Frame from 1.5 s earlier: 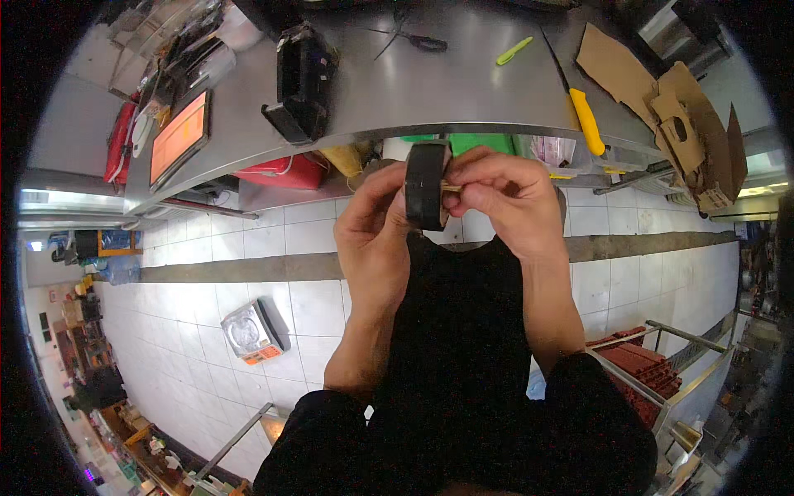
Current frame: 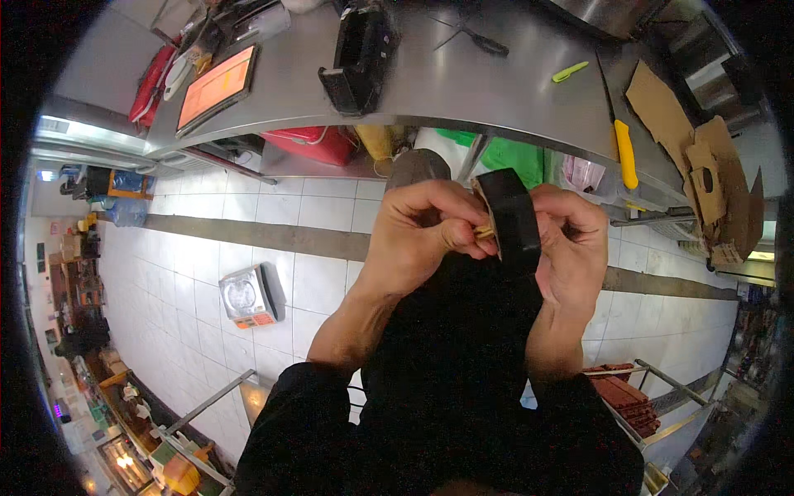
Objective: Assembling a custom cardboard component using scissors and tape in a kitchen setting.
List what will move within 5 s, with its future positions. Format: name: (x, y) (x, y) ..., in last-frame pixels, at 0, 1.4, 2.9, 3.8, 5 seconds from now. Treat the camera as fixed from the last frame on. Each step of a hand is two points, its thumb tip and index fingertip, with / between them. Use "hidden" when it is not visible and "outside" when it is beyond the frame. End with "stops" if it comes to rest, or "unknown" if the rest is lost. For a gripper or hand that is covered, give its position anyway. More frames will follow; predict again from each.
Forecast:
black-taped cardboard wheel with wooden stick axle: (509, 223) (461, 134) (390, 39) (373, 55) (381, 41)
left hand: (467, 233)/(480, 212) (434, 139)/(429, 118) (364, 47)/(363, 41) (352, 50)/(345, 47) (362, 52)/(360, 46)
right hand: (531, 219)/(518, 203) (490, 141)/(481, 120) (403, 37)/(402, 28) (396, 46)/(394, 40) (406, 40)/(412, 35)

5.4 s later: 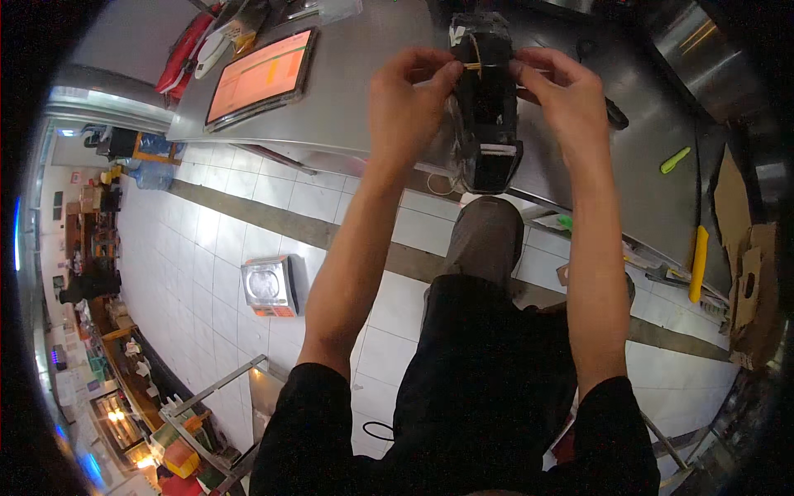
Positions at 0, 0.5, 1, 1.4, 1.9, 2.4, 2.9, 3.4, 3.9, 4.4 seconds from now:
black-taped cardboard wheel with wooden stick axle: (491, 64) (491, 63) (494, 63) (495, 62) (504, 51) (601, 188) (596, 267) (591, 315) (579, 316) (547, 322)
left hand: (456, 67)/(450, 66) (463, 61)/(454, 62) (465, 64)/(462, 51) (463, 56)/(452, 50) (469, 53)/(470, 53) (554, 185)/(554, 155) (581, 310)/(577, 221) (578, 357)/(581, 294) (566, 343)/(567, 299) (543, 339)/(541, 300)
right hand: (518, 64)/(519, 55) (517, 63)/(508, 53) (517, 57)/(512, 47) (517, 59)/(511, 51) (528, 55)/(523, 44) (628, 184)/(618, 170) (657, 295)/(671, 277) (585, 356)/(599, 336) (584, 353)/(589, 335) (570, 344)/(580, 333)

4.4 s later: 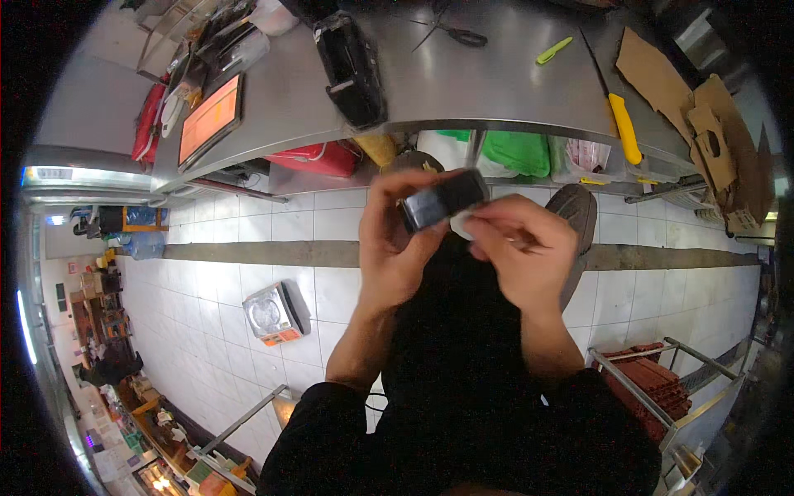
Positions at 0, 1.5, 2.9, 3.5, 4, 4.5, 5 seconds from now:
left hand: (443, 216)/(426, 183) (454, 225)/(428, 190) (452, 225)/(434, 202) (449, 225)/(433, 204) (444, 226)/(432, 202) (433, 214)/(441, 200) (437, 208)/(442, 193)
right hand: (481, 219)/(486, 205) (486, 218)/(491, 205) (475, 245)/(472, 248) (472, 246)/(472, 251) (474, 242)/(472, 255) (461, 241)/(466, 254) (479, 234)/(488, 235)

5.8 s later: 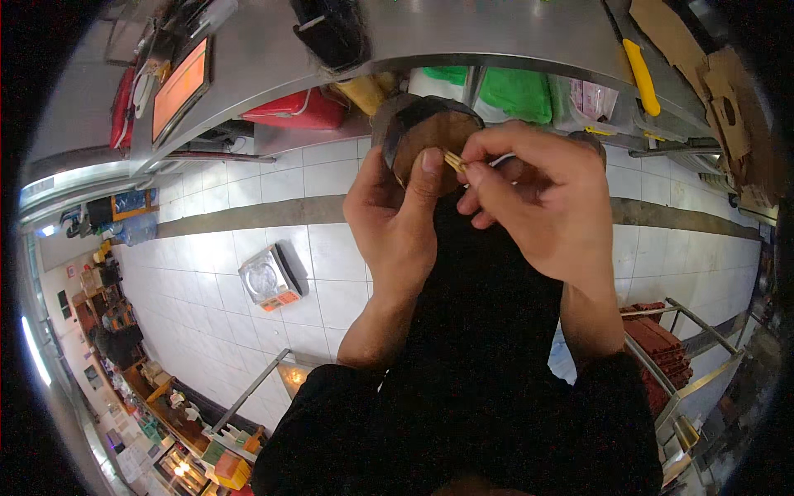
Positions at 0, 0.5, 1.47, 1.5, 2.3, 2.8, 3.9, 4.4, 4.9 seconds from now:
black-taped cardboard wheel with wooden stick axle: (433, 141) (433, 148) (427, 134) (426, 132) (430, 132) (438, 138) (425, 138) (419, 143) (411, 147)
left hand: (427, 154)/(424, 133) (429, 161)/(427, 131) (420, 163)/(400, 129) (421, 158)/(405, 128) (430, 159)/(420, 138) (432, 158)/(430, 133) (425, 155)/(427, 128) (428, 168)/(417, 135) (403, 172)/(408, 143)
right hand: (473, 172)/(467, 165) (478, 174)/(471, 161) (469, 162)/(465, 139) (466, 166)/(462, 141) (468, 184)/(464, 193) (470, 183)/(466, 206) (461, 173)/(461, 170) (469, 168)/(460, 137) (458, 179)/(449, 160)

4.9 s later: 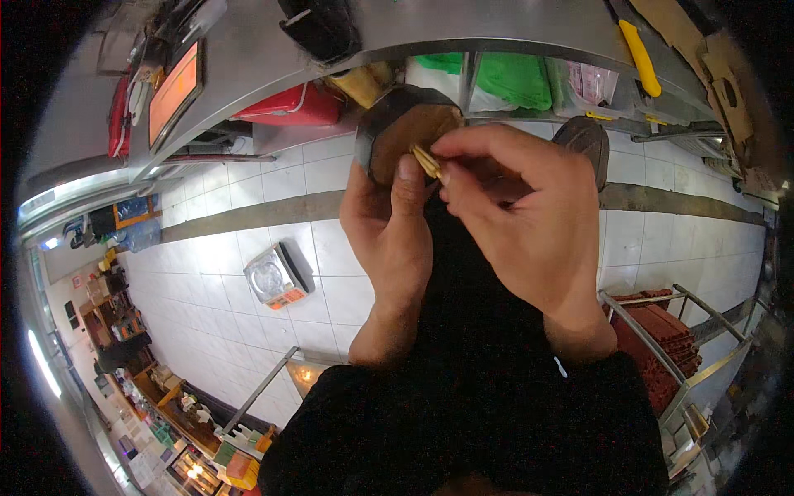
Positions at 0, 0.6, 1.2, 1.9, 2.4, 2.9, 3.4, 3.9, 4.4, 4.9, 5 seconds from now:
black-taped cardboard wheel with wooden stick axle: (408, 134) (418, 132) (410, 144) (399, 133) (405, 132) (410, 132) (415, 132) (412, 134) (412, 125) (437, 157) (433, 153)
left hand: (401, 160)/(405, 130) (418, 163)/(408, 128) (417, 182)/(404, 145) (406, 168)/(391, 131) (422, 160)/(400, 134) (436, 170)/(409, 141) (433, 170)/(398, 128) (430, 167)/(411, 138) (396, 152)/(391, 120) (416, 163)/(410, 152) (413, 166)/(405, 156)
right hand: (458, 165)/(448, 146) (460, 168)/(451, 151) (442, 179)/(435, 155) (437, 166)/(434, 139) (447, 154)/(449, 124) (460, 140)/(460, 119) (454, 162)/(444, 127) (444, 162)/(443, 146) (446, 132)/(440, 118) (469, 156)/(454, 148) (464, 156)/(450, 150)

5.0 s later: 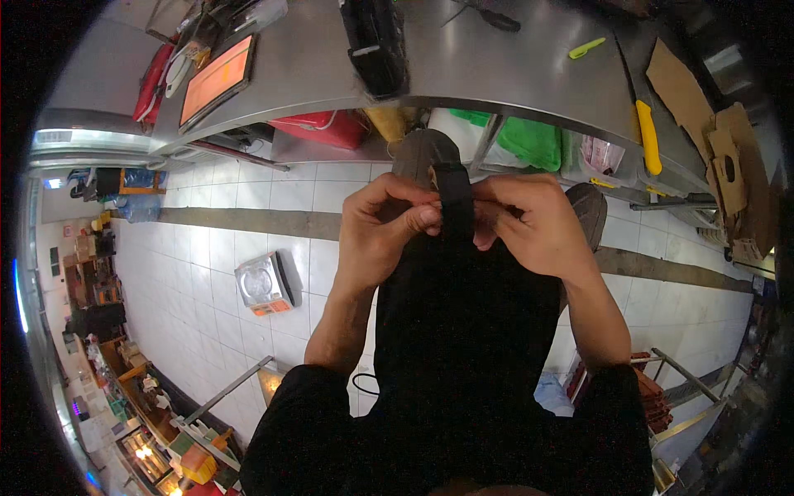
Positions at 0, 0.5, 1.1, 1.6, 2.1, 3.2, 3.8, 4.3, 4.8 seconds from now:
black-taped cardboard wheel with wooden stick axle: (454, 203) outside outside (505, 57) (494, 57) (496, 51) outside (450, 17) (429, 21)
black tape dispenser: (376, 45) (376, 45) (376, 45) (376, 41) (378, 46) (387, 45) (432, 45) (435, 55) (438, 58)
left hand: (435, 212)/(429, 201) (365, 8)/outside (367, 4)/outside (376, 13)/(392, 4) (373, 15)/(382, 9) outside (381, 8)/outside (380, 14)/outside (389, 25)/outside
right hand: (480, 211)/(468, 203) (419, 2)/(401, 0) outside (521, 64)/(511, 53) (513, 63)/(503, 62) (511, 62)/(503, 56) (496, 4)/outside (474, 8)/(454, 1) (457, 10)/(441, 5)

